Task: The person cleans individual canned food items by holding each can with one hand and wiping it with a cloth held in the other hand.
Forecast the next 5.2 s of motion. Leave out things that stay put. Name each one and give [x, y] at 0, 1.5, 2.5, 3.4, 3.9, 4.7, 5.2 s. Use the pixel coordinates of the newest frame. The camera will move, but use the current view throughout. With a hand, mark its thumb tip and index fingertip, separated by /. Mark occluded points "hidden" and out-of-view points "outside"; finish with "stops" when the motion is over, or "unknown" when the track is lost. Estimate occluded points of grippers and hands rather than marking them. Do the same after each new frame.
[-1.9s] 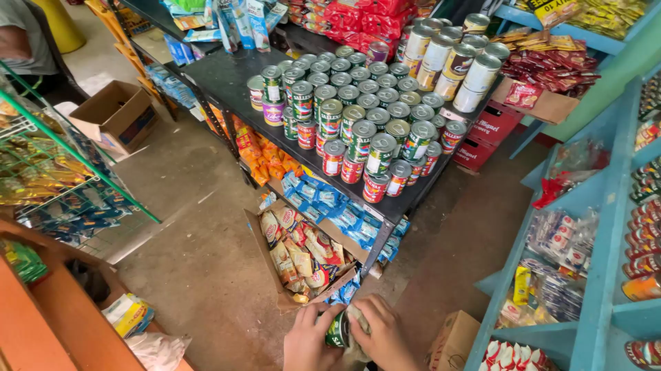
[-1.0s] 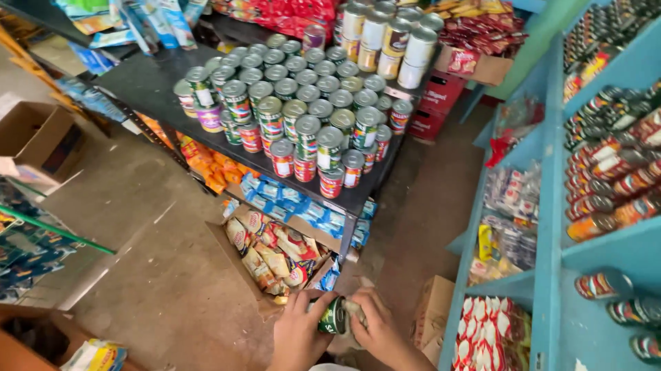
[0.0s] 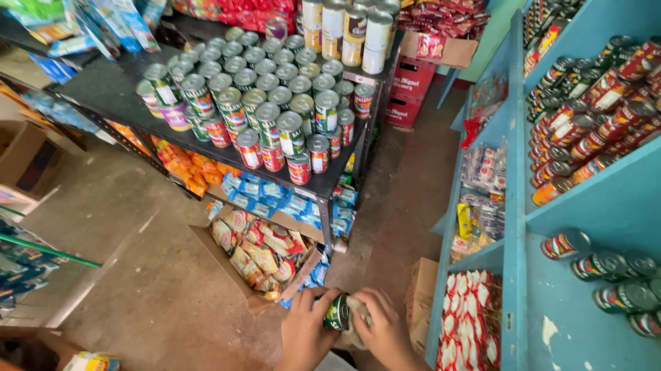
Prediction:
green can: [336, 312] [321, 319] [339, 324] [299, 306] [293, 312] [307, 325] [308, 325]
beige cloth: [355, 319] [338, 347] [357, 335] [319, 317] [313, 339] [329, 340] [331, 343]
left hand: [334, 328]/[338, 292] [318, 338]/[323, 297] [340, 338]/[344, 301] [301, 320]/[298, 283] [300, 323]/[290, 290] [307, 346]/[306, 304] [309, 343]/[308, 303]
right hand: [356, 312]/[359, 295] [334, 337]/[332, 321] [358, 317]/[360, 301] [326, 303]/[311, 289] [310, 335]/[304, 313] [323, 327]/[320, 312] [325, 337]/[323, 320]

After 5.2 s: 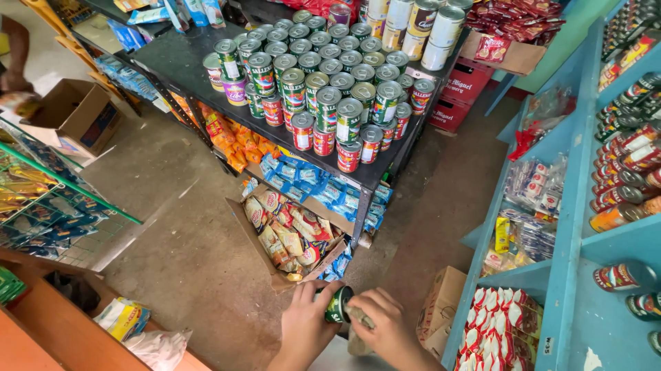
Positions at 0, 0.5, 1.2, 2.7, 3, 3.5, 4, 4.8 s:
green can: [338, 305] [361, 305] [359, 307] [351, 300] [353, 304] [346, 298] [354, 298] [346, 298]
beige cloth: [358, 326] [380, 319] [380, 326] [372, 318] [375, 323] [366, 323] stops
left hand: [336, 322]/[340, 284] [358, 319]/[365, 285] [358, 323]/[365, 288] [352, 317]/[353, 280] [354, 319]/[356, 284] [348, 314]/[349, 279] [351, 313]/[356, 278] [347, 313]/[351, 280]
right hand: [353, 319]/[354, 302] [377, 313]/[379, 296] [375, 322]/[375, 307] [370, 318]/[368, 300] [370, 315]/[368, 300] [363, 315]/[364, 300] [361, 326]/[365, 312] [364, 317]/[365, 303]

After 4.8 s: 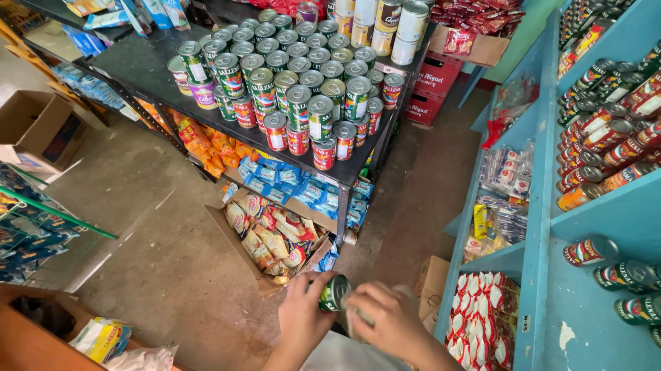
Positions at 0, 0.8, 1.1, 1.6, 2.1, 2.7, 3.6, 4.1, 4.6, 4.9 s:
green can: [334, 294] [340, 303] [332, 297] [333, 298] [337, 296] [347, 301] [340, 293] [348, 302] [339, 295] [342, 310]
beige cloth: [356, 318] [360, 320] [362, 312] [355, 322] [354, 320] [367, 311] [369, 310] [367, 326] [368, 317] [361, 317]
left hand: [335, 309]/[337, 276] [341, 317]/[343, 281] [335, 310]/[335, 276] [337, 311]/[333, 277] [341, 311]/[337, 276] [344, 314]/[350, 277] [334, 309]/[342, 274] [353, 317]/[354, 282] [338, 310]/[342, 274] [349, 328]/[347, 283]
right hand: [352, 311]/[352, 297] [351, 305]/[356, 293] [353, 305]/[358, 293] [345, 321]/[347, 310] [348, 314]/[346, 299] [365, 292]/[366, 279] [362, 300]/[365, 287] [358, 318]/[359, 306] [360, 307]/[360, 293] [352, 302]/[353, 290]

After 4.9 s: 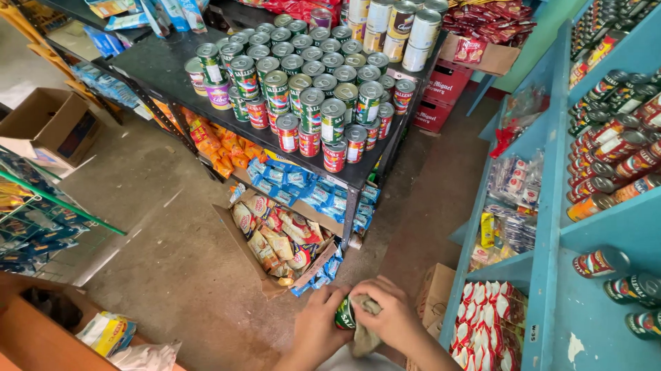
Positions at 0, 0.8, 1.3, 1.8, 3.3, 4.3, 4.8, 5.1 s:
green can: [345, 313] [341, 300] [344, 293] [340, 290] [333, 295] [334, 299] stops
left hand: [352, 331]/[351, 286] [342, 320]/[343, 278] [343, 306]/[346, 273] [339, 306]/[342, 272] [327, 312]/[338, 276] [332, 310]/[335, 278] [335, 309]/[338, 278] [339, 310]/[341, 276]
right hand: [355, 305]/[357, 293] [353, 290]/[355, 278] [362, 286]/[365, 275] [356, 304]/[359, 292] [351, 298]/[351, 285] [355, 306]/[357, 294] [350, 321]/[350, 307] [360, 307]/[362, 296]

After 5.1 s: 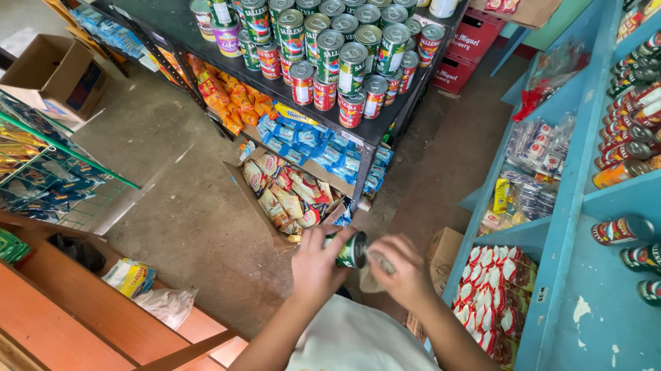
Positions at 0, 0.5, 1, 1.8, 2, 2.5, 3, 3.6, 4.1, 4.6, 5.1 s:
green can: [350, 249] [353, 253] [352, 259] [358, 256] [352, 248] [356, 247] [370, 269] [366, 268] [362, 267] [350, 257] [352, 262]
left hand: [349, 261]/[354, 228] [351, 266]/[356, 234] [351, 275]/[357, 237] [361, 271]/[364, 234] [351, 260]/[356, 228] [359, 258]/[358, 228] [371, 278]/[374, 249] [364, 284]/[369, 253] [363, 282]/[368, 248] [347, 269]/[352, 238] [355, 282]/[356, 242]
right hand: [371, 258]/[373, 247] [361, 268]/[363, 254] [367, 249]/[369, 236] [374, 245]/[376, 232] [370, 256]/[372, 243] [364, 263]/[367, 253] [379, 249]/[384, 244] [370, 255]/[377, 250] [381, 242]/[387, 234] [370, 262]/[369, 249] [367, 266]/[363, 251]

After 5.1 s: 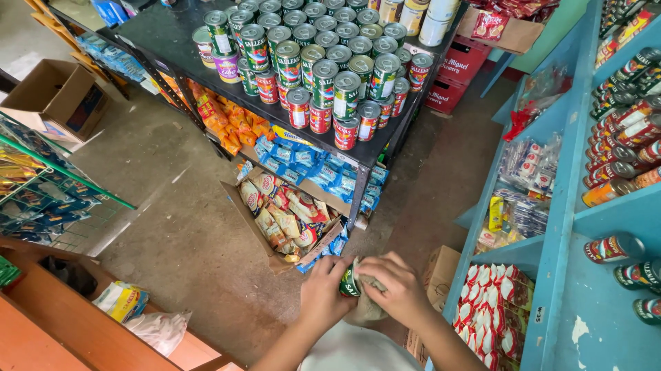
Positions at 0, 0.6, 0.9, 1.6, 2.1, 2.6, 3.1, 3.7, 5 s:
green can: [349, 280] [342, 273] [336, 268] [342, 273] [342, 268] [343, 265] [346, 266] [346, 263] [361, 265]
beige cloth: [368, 294] [362, 289] [357, 293] [362, 288] [361, 290] [359, 292] [364, 291] [370, 288] [380, 287]
left hand: [353, 300]/[353, 259] [341, 290]/[347, 253] [335, 283]/[338, 250] [342, 288]/[344, 253] [340, 283]/[343, 249] [346, 278]/[342, 247] [350, 277]/[347, 247] [346, 278]/[346, 245] [356, 278]/[363, 246]
right hand: [365, 283]/[361, 269] [361, 275]/[358, 260] [354, 292]/[348, 278] [356, 273]/[354, 261] [355, 272]/[357, 263] [351, 282]/[355, 271] [356, 279]/[356, 268] [364, 281]/[367, 268] [370, 278]/[375, 267]

